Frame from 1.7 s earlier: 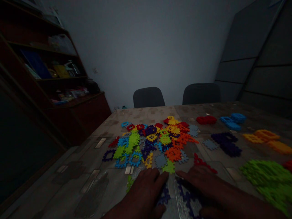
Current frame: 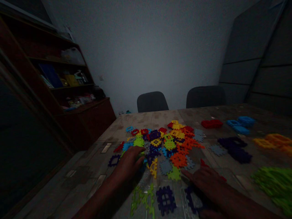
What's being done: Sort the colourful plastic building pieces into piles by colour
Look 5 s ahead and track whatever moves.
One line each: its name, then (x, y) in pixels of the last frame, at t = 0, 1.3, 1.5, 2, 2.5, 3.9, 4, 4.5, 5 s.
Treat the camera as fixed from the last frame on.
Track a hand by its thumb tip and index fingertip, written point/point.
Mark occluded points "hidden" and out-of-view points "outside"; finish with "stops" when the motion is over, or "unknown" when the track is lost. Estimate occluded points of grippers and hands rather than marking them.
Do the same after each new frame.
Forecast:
purple square frame piece: (115, 161) (115, 161) (115, 161) (115, 161) (115, 161) (115, 161) (115, 161) (114, 159) (125, 156)
purple square grid piece: (155, 134) (155, 134) (155, 134) (158, 138) (158, 163) (168, 200) stops
left hand: (142, 157)/(147, 151) (152, 141)/(151, 137) (154, 137)/(154, 131) (159, 140)/(159, 133) (156, 173)/(160, 150) outside/(172, 184) (161, 200)/(165, 182) (112, 167)/(120, 154) (127, 156)/(127, 141)
right hand: (207, 211)/(181, 175) (206, 197)/(185, 185) (208, 195)/(186, 184) (208, 198)/(186, 184) (201, 192)/(182, 179) (198, 193)/(184, 183) (197, 192)/(185, 182) (199, 192)/(187, 187) (198, 190)/(185, 174)

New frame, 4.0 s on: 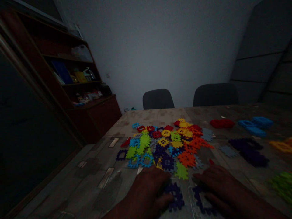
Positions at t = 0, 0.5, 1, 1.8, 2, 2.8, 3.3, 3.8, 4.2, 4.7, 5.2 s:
purple square frame piece: (122, 155) (121, 153) (133, 151) (193, 190) (205, 186) (206, 198) (206, 199) (206, 200) (204, 201) (205, 201) (209, 203)
purple square grid piece: (167, 162) (167, 162) (167, 162) (167, 162) (167, 162) (168, 162) (172, 185) (175, 196) (174, 197) (173, 197) (172, 196)
left hand: (168, 196)/(172, 179) (120, 160)/(127, 149) (134, 151)/(134, 137) (185, 211)/(182, 165) (162, 167)/(165, 153) (165, 173)/(172, 153) (170, 196)/(176, 163) (171, 216)/(179, 176) (167, 216)/(179, 177) (167, 211)/(177, 172) (168, 209)/(174, 171)
right hand: (206, 191)/(192, 181) (208, 192)/(195, 186) (207, 189)/(193, 173) (206, 205)/(187, 164) (215, 198)/(197, 164) (218, 209)/(193, 174) (217, 207)/(197, 174) (221, 218)/(190, 177) outside/(185, 175) outside/(186, 172) outside/(187, 170)

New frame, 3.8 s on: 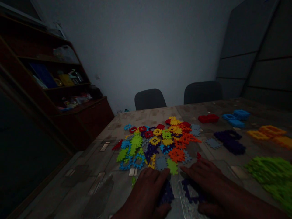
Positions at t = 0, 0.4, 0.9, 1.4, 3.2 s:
purple square frame piece: (192, 190) (191, 192) (192, 192) (194, 193) (275, 157)
purple square grid piece: (167, 192) (166, 193) (165, 193) (164, 192) (188, 152)
left hand: (163, 212)/(170, 172) (160, 212)/(170, 173) (160, 208)/(169, 169) (160, 205)/(166, 168) (188, 161)/(191, 136)
right hand: (207, 205)/(180, 172) (205, 208)/(175, 171) (208, 207)/(176, 168) (212, 208)/(176, 166) (271, 165)/(250, 132)

